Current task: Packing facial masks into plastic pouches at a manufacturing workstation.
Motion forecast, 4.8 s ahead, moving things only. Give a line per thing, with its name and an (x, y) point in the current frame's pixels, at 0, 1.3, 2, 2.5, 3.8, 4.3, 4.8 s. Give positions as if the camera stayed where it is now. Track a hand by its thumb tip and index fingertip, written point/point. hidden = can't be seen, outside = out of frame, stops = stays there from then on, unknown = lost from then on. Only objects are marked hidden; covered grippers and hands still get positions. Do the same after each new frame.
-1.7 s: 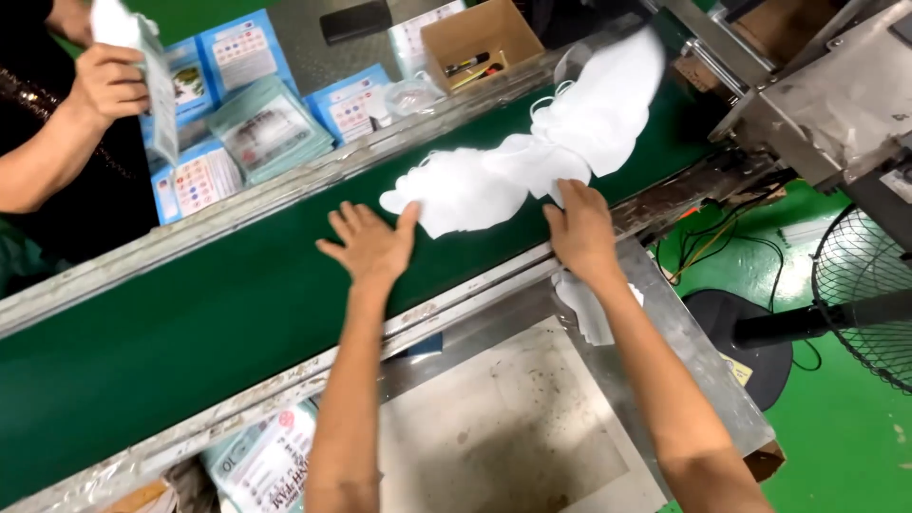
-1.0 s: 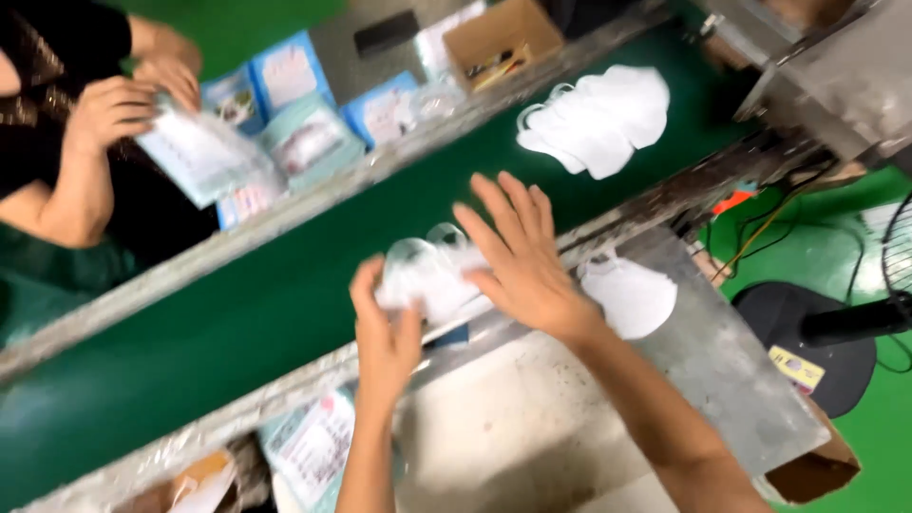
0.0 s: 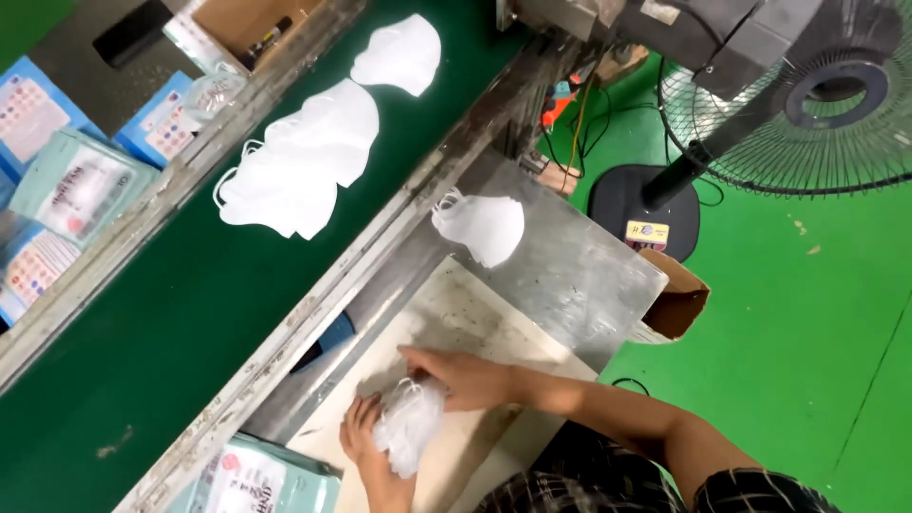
stack of white face masks: (408, 423) (406, 452) (401, 422) (354, 435) (372, 453) (411, 471) (382, 474)
teal printed plastic pouch: (259, 482) (259, 482) (259, 482) (259, 482) (259, 482) (259, 482) (244, 494)
left hand: (427, 426)/(377, 396) (405, 464)/(390, 453) (419, 461)/(384, 436) (334, 449)/(345, 417) (362, 467)/(356, 455) (380, 504)/(365, 489) outside
right hand: (425, 413)/(395, 350) (440, 381)/(396, 346) (418, 446)/(376, 374) (360, 458)/(334, 374) (388, 461)/(344, 369) (408, 452)/(395, 442) (374, 453)/(371, 440)

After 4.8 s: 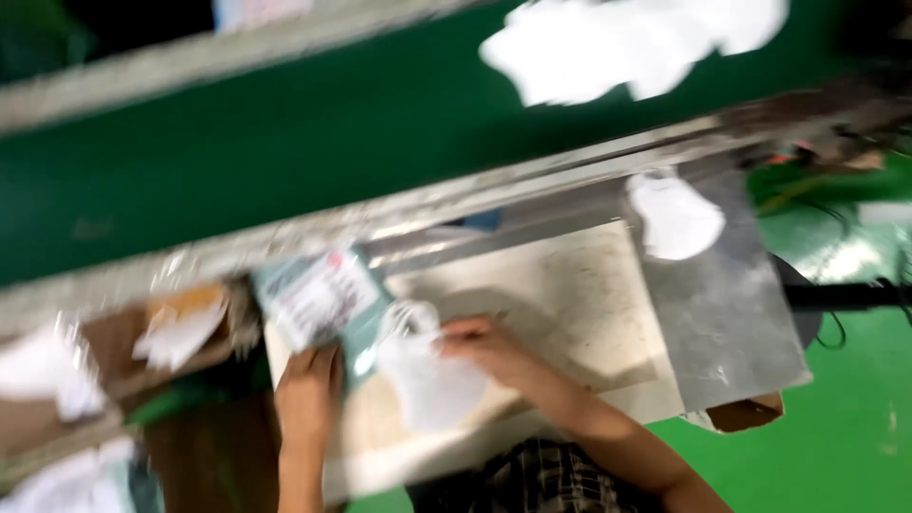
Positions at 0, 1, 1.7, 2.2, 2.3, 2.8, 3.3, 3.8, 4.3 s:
stack of white face masks: (428, 370) (460, 369) (404, 365) (433, 400) (438, 406) (455, 394) (474, 406) hidden hidden
stack of white face masks: (584, 50) (584, 50) (584, 50) (584, 50) (584, 50) (584, 50) (584, 50) (584, 50) (599, 21)
teal printed plastic pouch: (322, 304) (402, 298) (404, 360) (449, 395) (447, 398) (459, 392) (468, 407) hidden hidden
left hand: (334, 361)/(334, 350) (414, 392)/(410, 374) (423, 361)/(420, 339) (401, 397)/(401, 380) (411, 385)/(412, 370) (403, 388)/(399, 374) (453, 385)/(449, 372) (81, 322)/(129, 282) (558, 18)/(491, 16)
right hand: (435, 350)/(431, 337) (467, 331)/(459, 312) (461, 368)/(447, 343) (479, 403)/(482, 402) (475, 401)/(466, 396) (496, 362)/(493, 349) (494, 370)/(489, 364) (550, 250)/(550, 211) (650, 52)/(683, 21)

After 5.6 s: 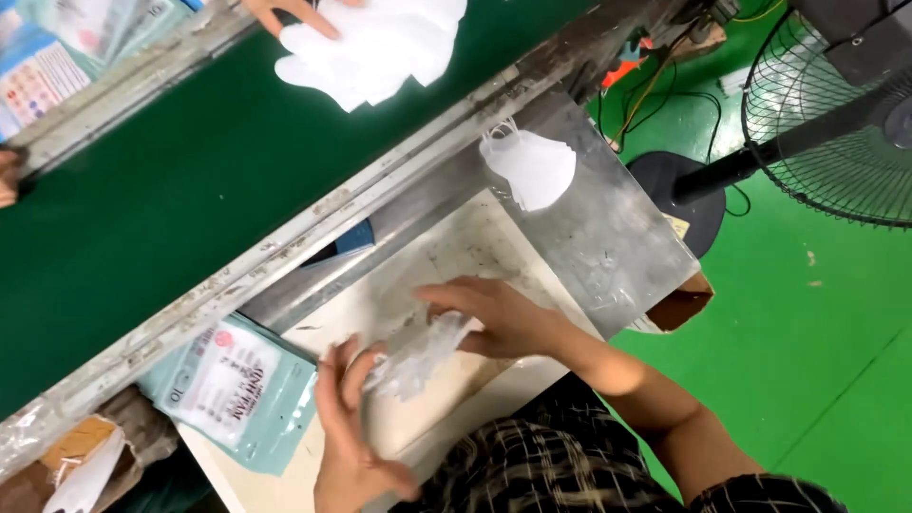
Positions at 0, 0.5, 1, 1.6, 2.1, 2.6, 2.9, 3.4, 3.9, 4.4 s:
stack of white face masks: (418, 356) (434, 371) (430, 349) (467, 431) (432, 380) (417, 355) (419, 351) (380, 399) (410, 406) (409, 390)
teal printed plastic pouch: (235, 389) (235, 389) (235, 389) (235, 389) (235, 389) (235, 389) (235, 389) (242, 422) (306, 386) (322, 368)
left hand: (411, 390)/(355, 331) (449, 388)/(401, 342) (420, 388)/(407, 374) (429, 471)/(412, 447) (393, 411)/(365, 360) (428, 378)/(377, 357) (410, 388)/(383, 370) (275, 471)/(267, 457) (345, 447)/(344, 446) (385, 418)/(369, 397)
right hand: (447, 349)/(417, 290) (445, 379)/(434, 295) (448, 382)/(433, 290) (463, 310)/(428, 300) (433, 392)/(407, 295) (420, 385)/(402, 302) (429, 346)/(425, 345) (363, 389)/(354, 379) (378, 393)/(370, 374) (410, 362)/(392, 346)

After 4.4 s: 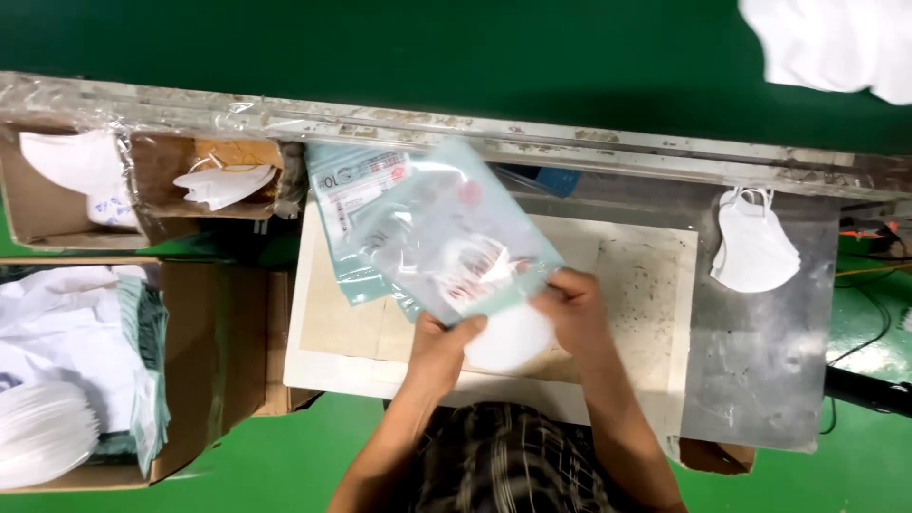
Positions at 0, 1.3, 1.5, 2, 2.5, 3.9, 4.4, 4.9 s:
stack of white face masks: (499, 316) (484, 323) (494, 327) (508, 342) (526, 343) hidden hidden hidden
stack of white face masks: (826, 43) (826, 43) (826, 43) (826, 43) (826, 43) outside (603, 280) (606, 265)
teal printed plastic pouch: (456, 239) (491, 308) (496, 313) (509, 330) (525, 333) hidden hidden hidden
left hand: (482, 323)/(477, 295) (467, 304)/(463, 290) (467, 302)/(466, 287) (492, 314)/(489, 301) (507, 327)/(504, 313) (635, 92)/(664, 27) (547, 323)/(558, 248) (554, 302)/(553, 235)
right hand: (531, 299)/(525, 274) (548, 311)/(546, 296) (554, 299)/(554, 290) (555, 302)/(559, 301) (548, 323)/(552, 316) (772, 97)/(907, 3) (575, 296)/(630, 223) (570, 284)/(607, 225)

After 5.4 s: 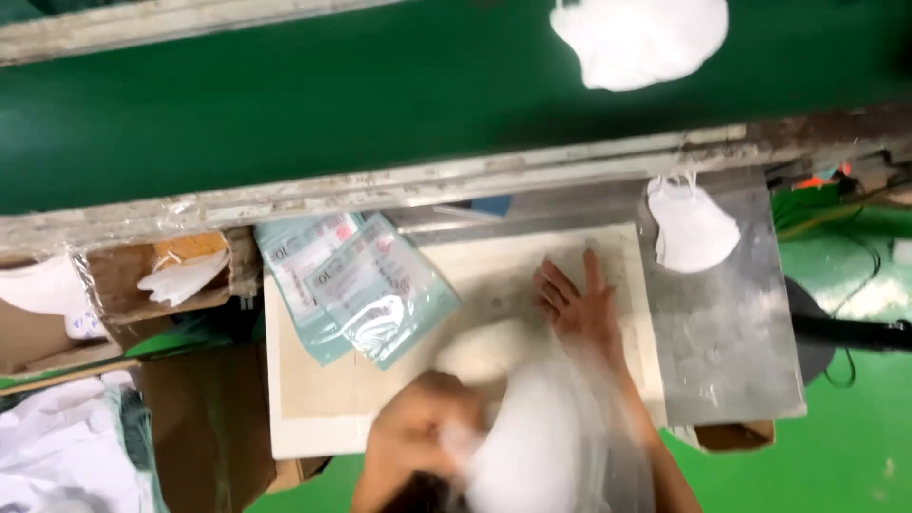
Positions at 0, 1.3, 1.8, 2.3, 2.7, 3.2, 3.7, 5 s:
stack of white face masks: (539, 435) (500, 323) (438, 343) (448, 346) (475, 336) (432, 305) (433, 333) (441, 390)
teal printed plastic pouch: (382, 289) (382, 289) (372, 274) (399, 302) (442, 272) (365, 316) (427, 317) (460, 349)
left hand: (482, 349)/(484, 331) (486, 338)/(477, 311) (399, 343)/(401, 323) (408, 338)/(405, 335) (452, 363)/(429, 346) (435, 333)/(409, 304) (428, 402)/(426, 372) (425, 346)/(423, 342)
right hand: (575, 336)/(588, 248) (536, 319)/(528, 303) (474, 317)/(467, 306) (476, 324)/(470, 316) (505, 312)/(499, 307) (478, 326)/(489, 270) (499, 296)/(492, 284) (509, 314)/(508, 306)

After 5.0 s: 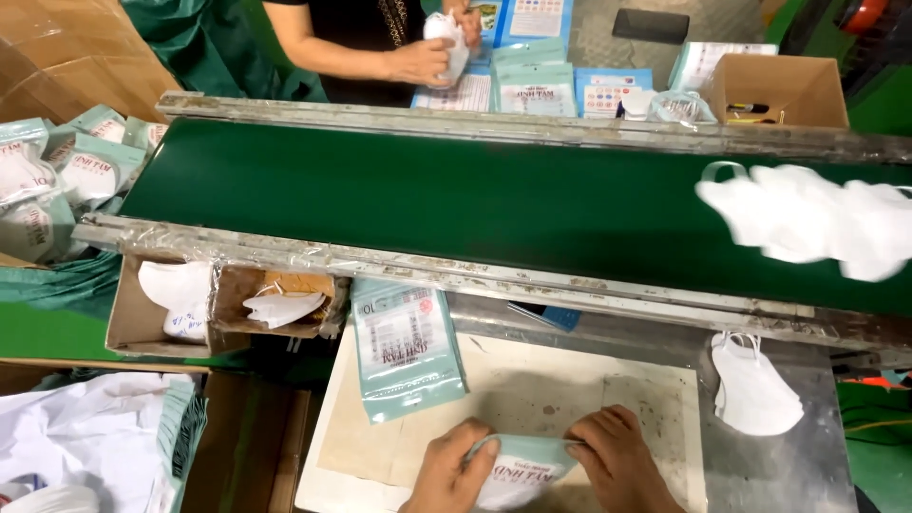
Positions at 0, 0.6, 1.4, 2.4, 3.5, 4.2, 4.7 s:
stack of white face masks: (513, 482) (548, 498) hidden hidden hidden hidden hidden
stack of white face masks: (791, 211) (791, 211) (791, 211) (710, 354) (587, 410) (547, 480) (542, 486)
teal printed plastic pouch: (519, 470) (548, 491) hidden hidden hidden hidden hidden
left hand: (493, 450)/(491, 447) (528, 470)/(525, 463) (462, 250)/(446, 228) (597, 382)/(586, 309) (576, 460)/(550, 385) (493, 444)/(490, 426) (479, 426)/(483, 408)
right hand: (570, 451)/(571, 443) (552, 473)/(557, 450) (734, 326)/(766, 298) (659, 397)/(681, 324) (574, 452)/(601, 371) (648, 420)/(634, 387) (654, 422)/(633, 386)

